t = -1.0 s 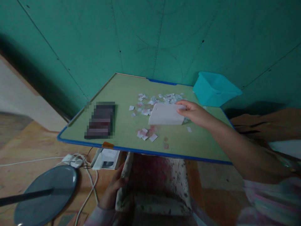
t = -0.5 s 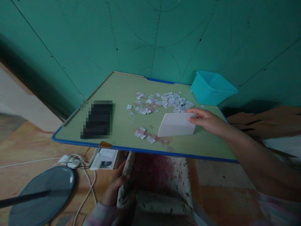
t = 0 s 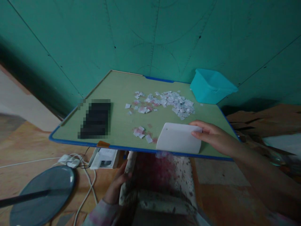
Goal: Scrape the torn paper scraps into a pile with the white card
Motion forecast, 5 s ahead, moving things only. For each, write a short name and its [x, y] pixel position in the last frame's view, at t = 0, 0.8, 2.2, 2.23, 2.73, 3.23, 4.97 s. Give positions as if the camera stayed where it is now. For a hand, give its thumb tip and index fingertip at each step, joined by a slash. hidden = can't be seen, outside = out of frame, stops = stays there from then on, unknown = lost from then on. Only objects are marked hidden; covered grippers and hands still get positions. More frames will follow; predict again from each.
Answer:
white card: [179, 138] [174, 123] [182, 133] [181, 135] [172, 125] [176, 138] [174, 112]
right hand: [191, 132]/[186, 128] [185, 120]/[182, 117] [192, 128]/[188, 125] [191, 129]/[187, 126] [183, 122]/[180, 118] [186, 131]/[183, 128] [184, 102]/[187, 95]

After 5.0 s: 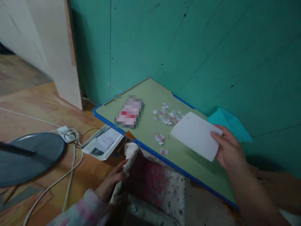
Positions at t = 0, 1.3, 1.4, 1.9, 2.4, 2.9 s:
white card: [197, 136] [184, 156] [183, 156] [177, 153] [177, 150] [192, 151]
stained speckled tray: [150, 187] [148, 179] [147, 179] [146, 178] [145, 176] [144, 177]
square torn paper scrap: [164, 151] [164, 151] [153, 154] [153, 153] stops
left hand: [128, 172]/[131, 160] [128, 163]/[132, 150] [128, 163]/[132, 150] [128, 162]/[131, 150] [126, 163]/[129, 148] [124, 162]/[127, 149]
right hand: [211, 132]/[213, 126] [197, 154]/[197, 149] [196, 154]/[197, 150] [190, 151]/[190, 146] [190, 149]/[192, 144] [204, 155]/[208, 151]

